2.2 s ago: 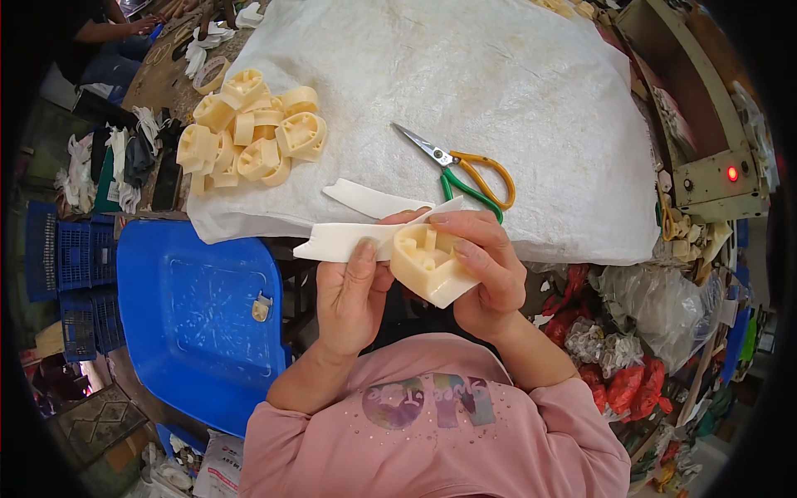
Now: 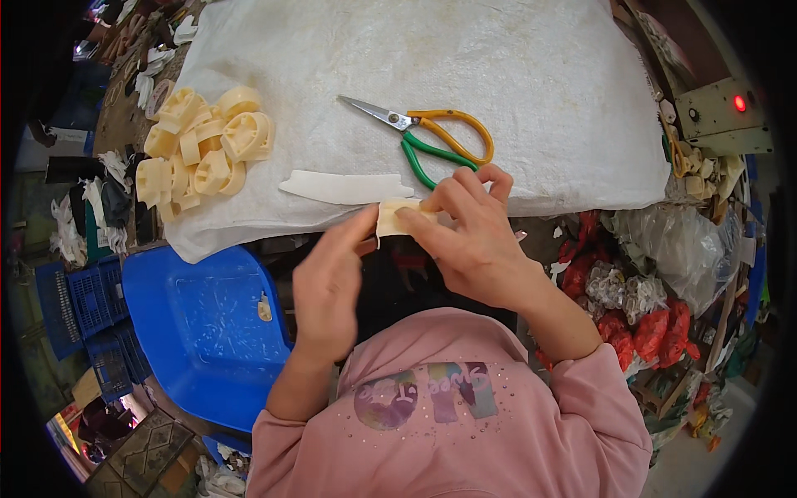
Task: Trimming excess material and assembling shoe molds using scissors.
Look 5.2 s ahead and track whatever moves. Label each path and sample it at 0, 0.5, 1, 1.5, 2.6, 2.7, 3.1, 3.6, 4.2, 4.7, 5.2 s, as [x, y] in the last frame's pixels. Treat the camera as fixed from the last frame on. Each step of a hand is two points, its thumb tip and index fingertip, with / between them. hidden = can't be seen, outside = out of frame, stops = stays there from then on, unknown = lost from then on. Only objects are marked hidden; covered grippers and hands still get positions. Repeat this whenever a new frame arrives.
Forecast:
cream plastic heel block: [401, 218] [402, 242] [410, 240] [417, 256] [378, 229] [400, 246] [424, 251] [427, 255] [426, 243] [418, 248] [411, 237]
white-backed silver strip: [377, 228] [382, 253] [398, 233] [403, 240] [398, 196] [422, 214] [437, 229] [445, 226] [431, 226] [433, 226] [413, 223]
left hand: [365, 246]/[361, 201] [391, 247]/[415, 220] [397, 261]/[394, 246] [405, 249]/[398, 238] [370, 251]/[369, 252] [390, 263]/[389, 267] [417, 277]/[414, 281] [418, 278]/[414, 277] [417, 268]/[414, 276] [411, 277]/[406, 281] [402, 261]/[406, 259]
right hand: [436, 240]/[407, 225] [429, 259]/[402, 257] [440, 253]/[411, 236] [444, 260]/[415, 244] [439, 280]/[450, 242] [466, 244]/[458, 219] [474, 222]/[452, 222] [476, 212]/[454, 211] [454, 235]/[430, 231] [463, 214]/[442, 216] [449, 237]/[422, 218]

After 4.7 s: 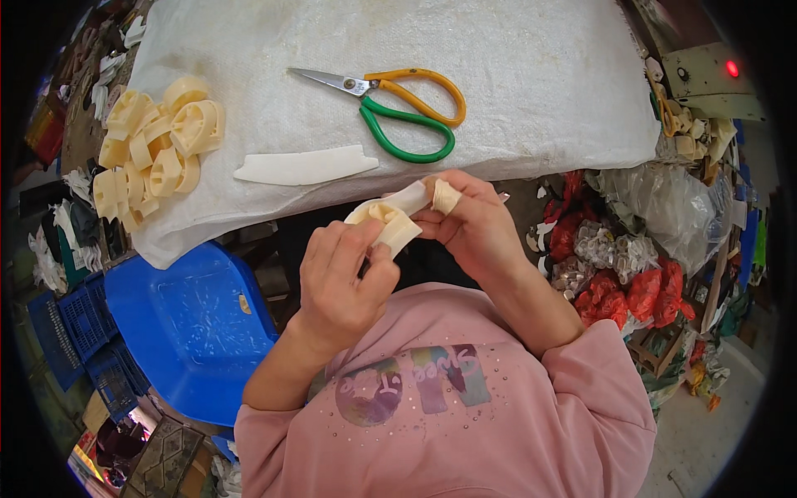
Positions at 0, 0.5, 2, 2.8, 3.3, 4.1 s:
cream plastic heel block: [387, 225] [379, 214] [416, 233] [404, 214] [391, 225] [395, 244]
white-backed silver strip: [402, 199] [380, 198] [387, 216] [398, 191] [387, 192] [381, 207]
left hand: [383, 258]/[377, 264] [371, 241]/[375, 240] [400, 224]/[388, 214] [400, 234]/[399, 229] [377, 222]/[392, 168] [314, 221]/[380, 157]
right hand: [436, 183]/[412, 186] [421, 210]/[391, 191] [419, 202]/[422, 195] [416, 232]/[392, 174] [394, 253]/[407, 149] [398, 174]/[378, 181]

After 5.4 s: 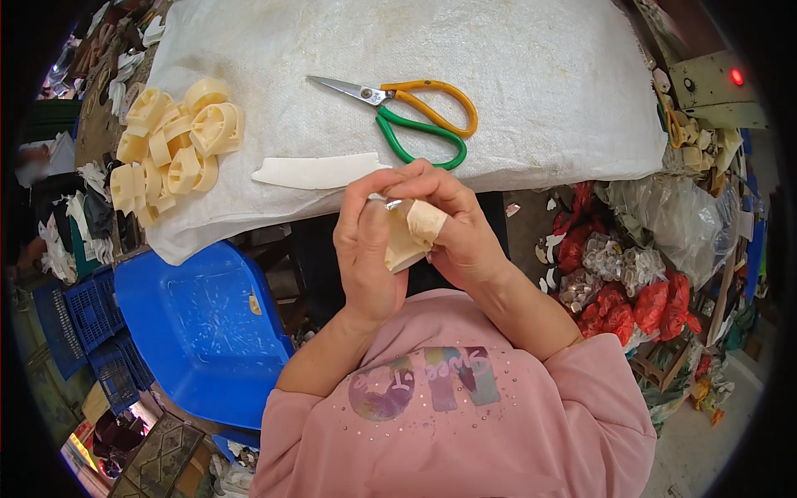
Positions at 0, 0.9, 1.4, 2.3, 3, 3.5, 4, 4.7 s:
cream plastic heel block: [402, 235] [371, 212] [392, 214] [405, 208] [391, 190] [439, 208] [424, 237] [409, 232]
white-backed silver strip: [391, 203] [361, 173] [397, 175] [412, 167] [395, 182] [415, 218] [446, 243] [380, 208]
left hand: [371, 211]/[393, 169] [276, 196]/[358, 146] [407, 242]/[380, 176] [421, 215]/[382, 181] [377, 201]/[387, 166] [409, 246]/[390, 219] [407, 249]/[405, 249] [384, 237]/[402, 228]
right hand: [405, 212]/[387, 189] [431, 188]/[408, 138] [427, 188]/[408, 171] [433, 173]/[398, 165] [426, 190]/[411, 145] [442, 180]/[409, 186] [410, 197]/[380, 211] [435, 233]/[410, 194]

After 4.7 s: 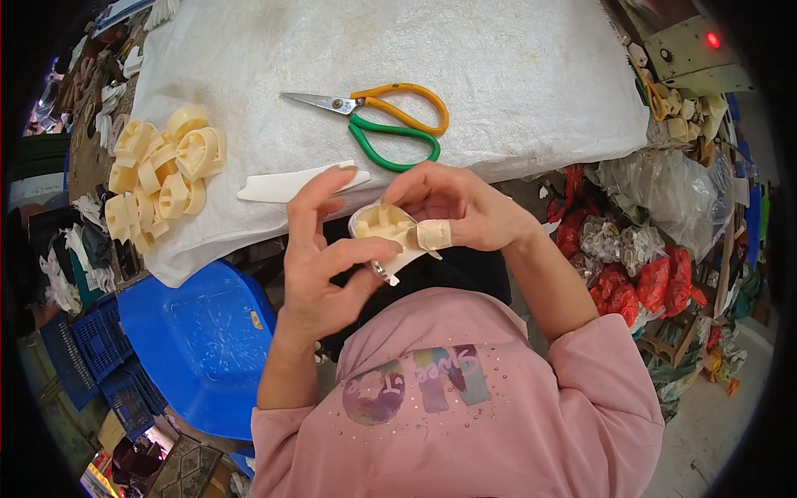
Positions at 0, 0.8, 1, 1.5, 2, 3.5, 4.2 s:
cream plastic heel block: [390, 235] [397, 162] [416, 153] [415, 159] [416, 157] [430, 152] [424, 151]
white-backed silver strip: [360, 214] [395, 144] [413, 136] [418, 138] [416, 138] [431, 134] [420, 132]
green and yellow handled scissors: [352, 107] [447, 83] [514, 163] [473, 212] [492, 214] [594, 117] [550, 121]
left hand: [367, 242]/[382, 232] [398, 197]/[401, 176] [411, 194]/[421, 169] [384, 192]/[395, 175] [381, 191]/[389, 175] [385, 181]/[399, 169] [384, 182]/[393, 167]
right hand: [415, 234]/[387, 198] [458, 134]/[462, 83] [494, 215]/[504, 156] [466, 247]/[453, 222] [475, 251]/[468, 217] [575, 137]/[544, 85] [507, 137]/[510, 85]

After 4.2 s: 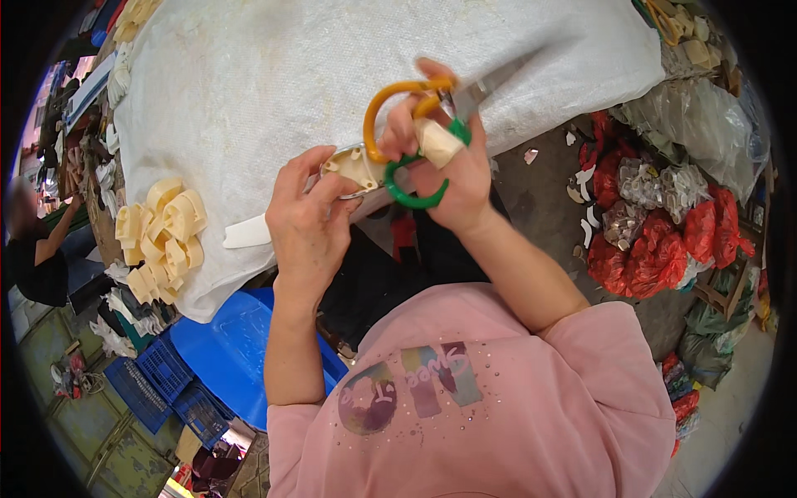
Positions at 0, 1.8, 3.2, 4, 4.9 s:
cream plastic heel block: [352, 172] [259, 334] [316, 362] stops
white-backed silver strip: [342, 152] [265, 325] [317, 356] stops
green and yellow handled scissors: [456, 105] [313, 123] stops
white-backed silver strip: [250, 232] [250, 232] [212, 213] [194, 259] [201, 260]
cream plastic heel block: [183, 213] [183, 213] [183, 213] [183, 212] [257, 141]
left hand: [344, 200]/[345, 184] [278, 330]/[261, 332] [230, 270]/[217, 231] [178, 280]/[186, 237] [187, 285]/[190, 248]
right hand: [443, 125]/[436, 52] [344, 174]/[318, 157] [243, 213]/[223, 219] [205, 211]/[181, 210] [282, 138]/[247, 136]

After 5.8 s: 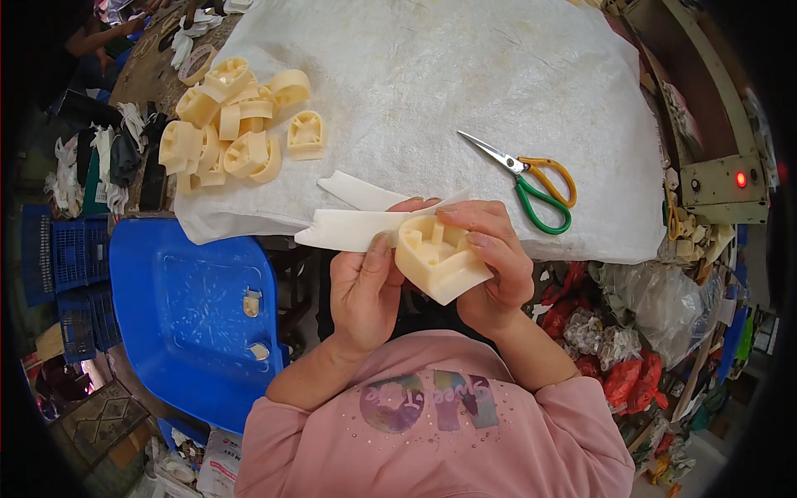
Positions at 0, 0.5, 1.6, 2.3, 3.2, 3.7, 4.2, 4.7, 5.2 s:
white-backed silver strip: [371, 229] [375, 242] [401, 238] [410, 261] [416, 253] [427, 265] [411, 246] [461, 246] [464, 247]
cream plastic heel block: [440, 258] [436, 249] [420, 236] [427, 264] [430, 264] [437, 281] [429, 253] [437, 266] [445, 271]
left hand: [380, 239]/[414, 201] [382, 250]/[410, 209] [407, 258]/[398, 224] [399, 250]/[440, 244] [418, 275]/[411, 259] [431, 261]/[418, 258] [421, 269]/[425, 259] [423, 287]/[431, 284] [429, 291]/[431, 294]
right hand: [453, 244]/[471, 239] [448, 246]/[462, 230] [443, 257]/[429, 241] [448, 281]/[423, 249] [451, 272]/[437, 253] [456, 288]/[437, 269] [444, 281]/[436, 257] [495, 252]/[474, 237] [484, 248]/[465, 233]

